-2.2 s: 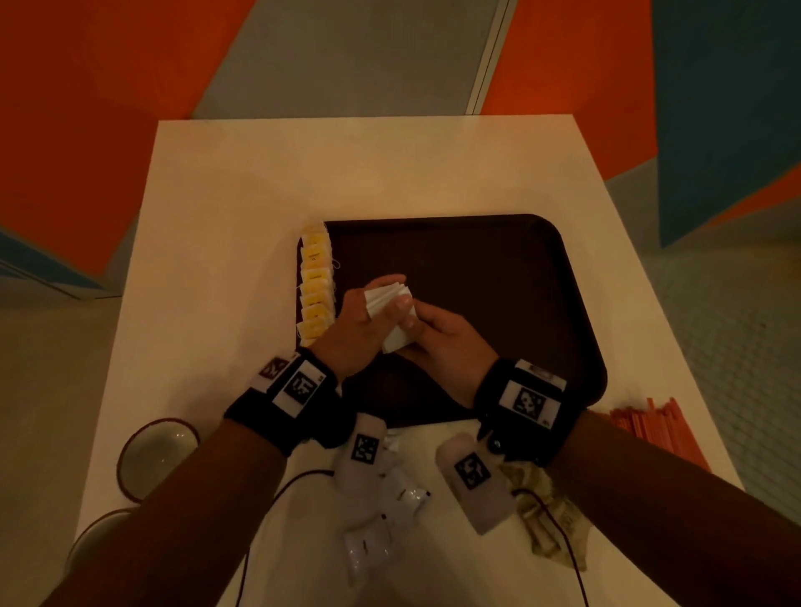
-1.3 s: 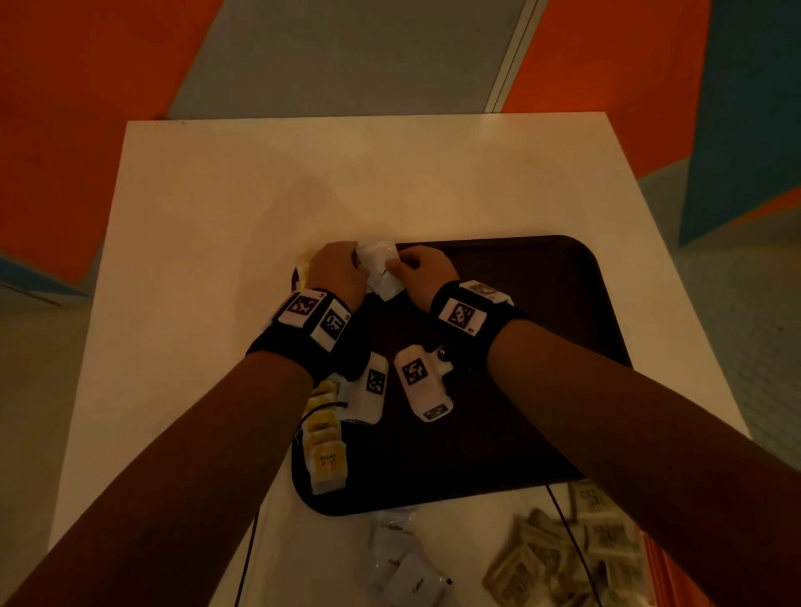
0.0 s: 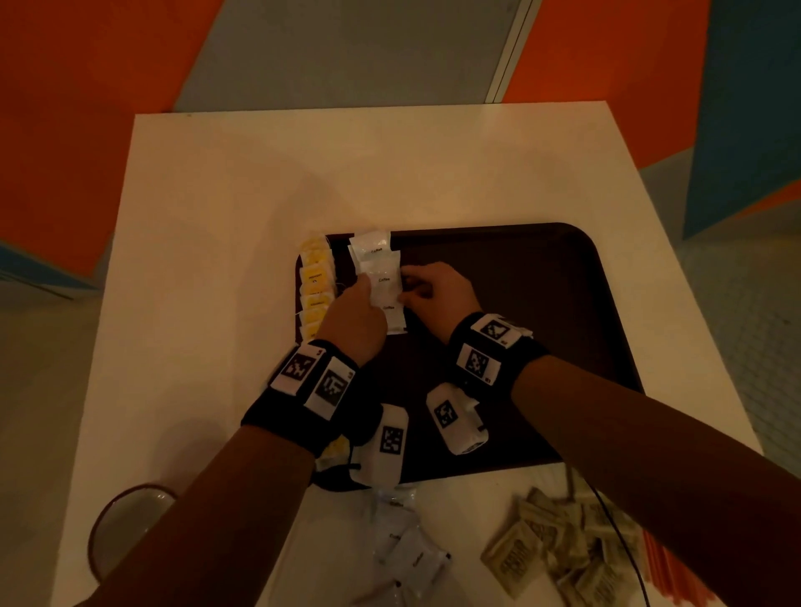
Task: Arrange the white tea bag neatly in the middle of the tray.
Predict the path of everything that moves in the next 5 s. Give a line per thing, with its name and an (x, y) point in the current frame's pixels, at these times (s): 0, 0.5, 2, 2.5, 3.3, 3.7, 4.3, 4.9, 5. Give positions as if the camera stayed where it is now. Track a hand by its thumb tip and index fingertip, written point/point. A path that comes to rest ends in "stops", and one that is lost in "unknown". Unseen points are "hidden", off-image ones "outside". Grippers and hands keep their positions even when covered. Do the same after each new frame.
bunch of white tea bag sachets: (380, 280) (382, 291) (387, 295) (386, 291) (387, 301) (388, 303) stops
left hand: (374, 305)/(379, 280) (378, 303)/(370, 265) (372, 291)/(353, 248) (375, 283)/(351, 235) (373, 315)/(359, 265) (377, 314)/(353, 267) (377, 307)/(349, 264) (377, 330)/(355, 291) (378, 328)/(360, 290)
right hand: (402, 296)/(401, 264) (412, 292)/(398, 262) (405, 303)/(397, 269) (397, 290)/(390, 256) (416, 326)/(412, 285) (407, 326)/(409, 280) (410, 318)/(409, 273) (418, 339)/(410, 296) (423, 342)/(416, 298)

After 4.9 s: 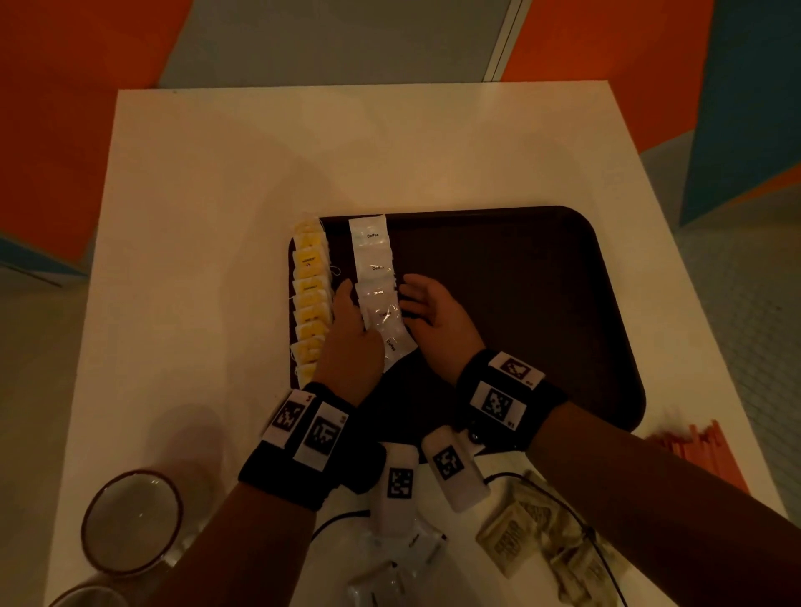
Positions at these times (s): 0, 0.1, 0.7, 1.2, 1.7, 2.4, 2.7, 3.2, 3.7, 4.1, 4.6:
left hand: (371, 315)/(350, 275) (373, 312)/(354, 274) (367, 323)/(351, 279) (370, 344)/(361, 295) (372, 336)/(373, 287) (373, 304)/(350, 253) (370, 308)/(349, 255) (371, 292)/(346, 241) (376, 288)/(349, 240) (381, 325)/(363, 275) (377, 335)/(348, 281)
right hand: (413, 324)/(405, 280) (419, 327)/(412, 282) (390, 331)/(390, 284) (404, 339)/(402, 299) (409, 337)/(399, 299) (406, 316)/(405, 276) (396, 309)/(398, 271) (403, 301)/(391, 260) (404, 296)/(396, 259) (412, 332)/(403, 294) (419, 339)/(409, 299)

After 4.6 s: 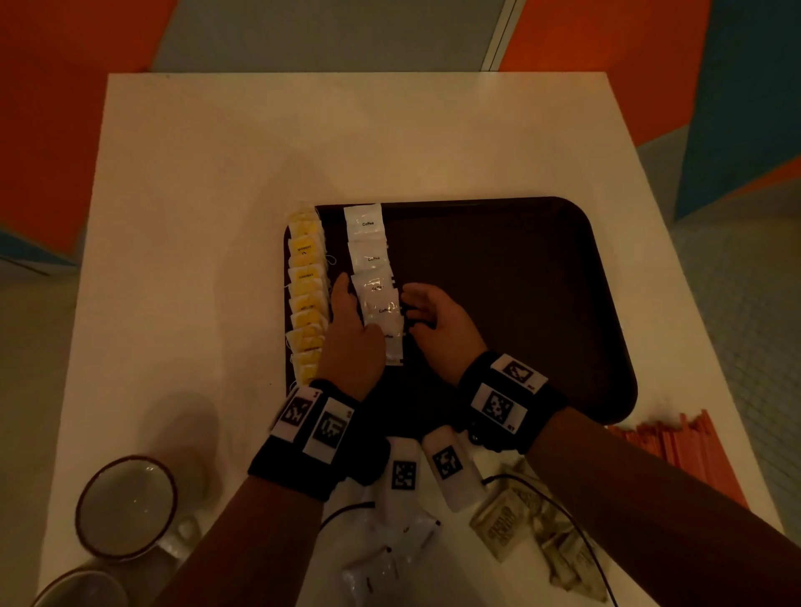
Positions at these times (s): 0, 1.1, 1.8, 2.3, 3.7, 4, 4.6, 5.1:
left hand: (372, 323)/(344, 270) (367, 330)/(344, 279) (372, 334)/(345, 284) (369, 286)/(343, 242) (367, 260)/(341, 219) (366, 263)/(339, 220) (369, 267)/(339, 224) (361, 311)/(341, 275)
right hand: (415, 328)/(404, 288) (411, 328)/(398, 288) (416, 326)/(407, 288) (398, 297)/(397, 259) (398, 264)/(393, 231) (400, 266)/(394, 230) (402, 268)/(399, 232) (413, 343)/(405, 299)

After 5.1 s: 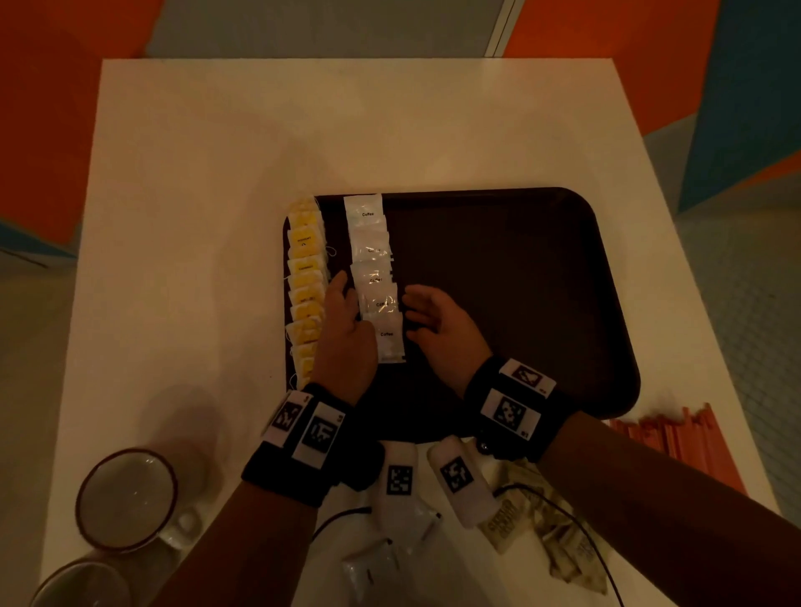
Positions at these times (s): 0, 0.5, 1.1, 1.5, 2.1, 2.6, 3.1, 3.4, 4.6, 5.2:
bunch of white tea bag sachets: (390, 549) (390, 549) (390, 549) (390, 549) (381, 598) outside outside outside outside outside
left hand: (361, 303)/(341, 266) (364, 296)/(341, 257) (363, 333)/(343, 281) (359, 322)/(349, 275) (382, 582)/(362, 532) (356, 575)/(345, 595) (348, 519)/(368, 524) (347, 496)/(379, 495) (381, 456)/(379, 459) (416, 486)/(425, 470)
right hand: (414, 336)/(406, 291) (411, 325)/(398, 284) (413, 333)/(404, 290) (424, 339)/(417, 295) (401, 527)/(363, 464) (404, 530)/(377, 502) (422, 544)/(402, 499) (419, 533)/(407, 519) (423, 473)/(411, 456) (427, 472)/(421, 461)

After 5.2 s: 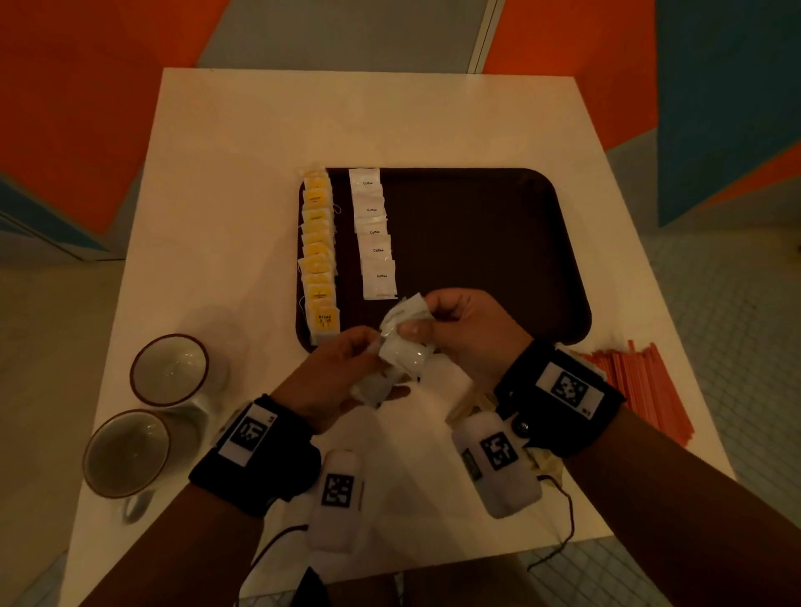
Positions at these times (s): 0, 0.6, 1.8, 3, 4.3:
bunch of white tea bag sachets: (399, 347) (396, 349) (400, 341) (384, 366) (384, 367)
left hand: (396, 355)/(403, 348) (369, 311)/(395, 301) (363, 298)/(396, 323) (369, 293)/(433, 335) (411, 325)/(407, 308)
right hand: (402, 329)/(398, 322) (392, 340)/(395, 335) (429, 311)/(429, 306) (371, 335)/(389, 325) (377, 379)/(360, 328)

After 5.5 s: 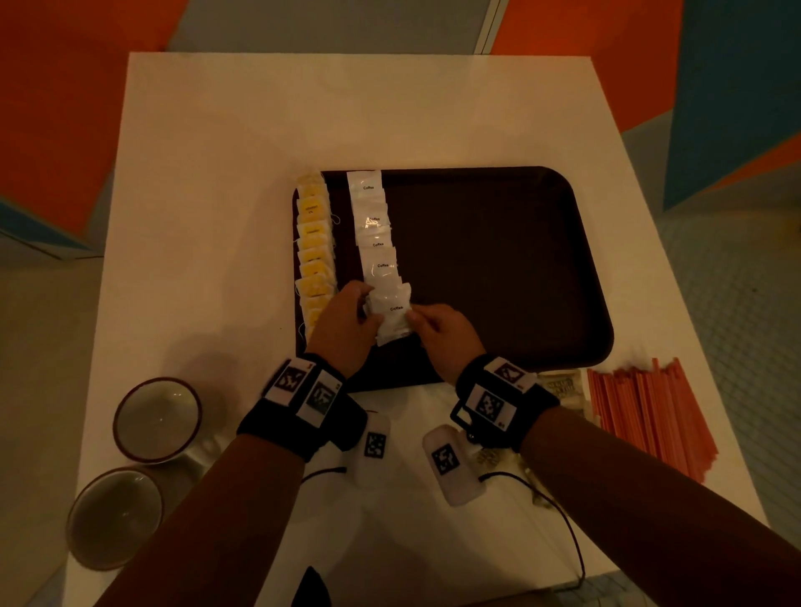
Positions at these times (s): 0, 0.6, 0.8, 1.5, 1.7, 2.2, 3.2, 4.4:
bunch of white tea bag sachets: (392, 312) (391, 330) (390, 333) (388, 319) (388, 321) (390, 327) stops
left hand: (382, 310)/(377, 291) (373, 332)/(374, 291) (372, 345)/(373, 302) (378, 329)/(378, 281) (377, 332)/(374, 284) (373, 318)/(363, 269) (379, 253)/(371, 230) (364, 256)/(344, 231)
right hand: (409, 308)/(396, 306) (409, 342)/(407, 316) (413, 358)/(410, 340) (399, 325)/(390, 289) (410, 327)/(399, 288) (416, 321)/(404, 281) (401, 290)/(392, 250) (414, 290)/(405, 249)

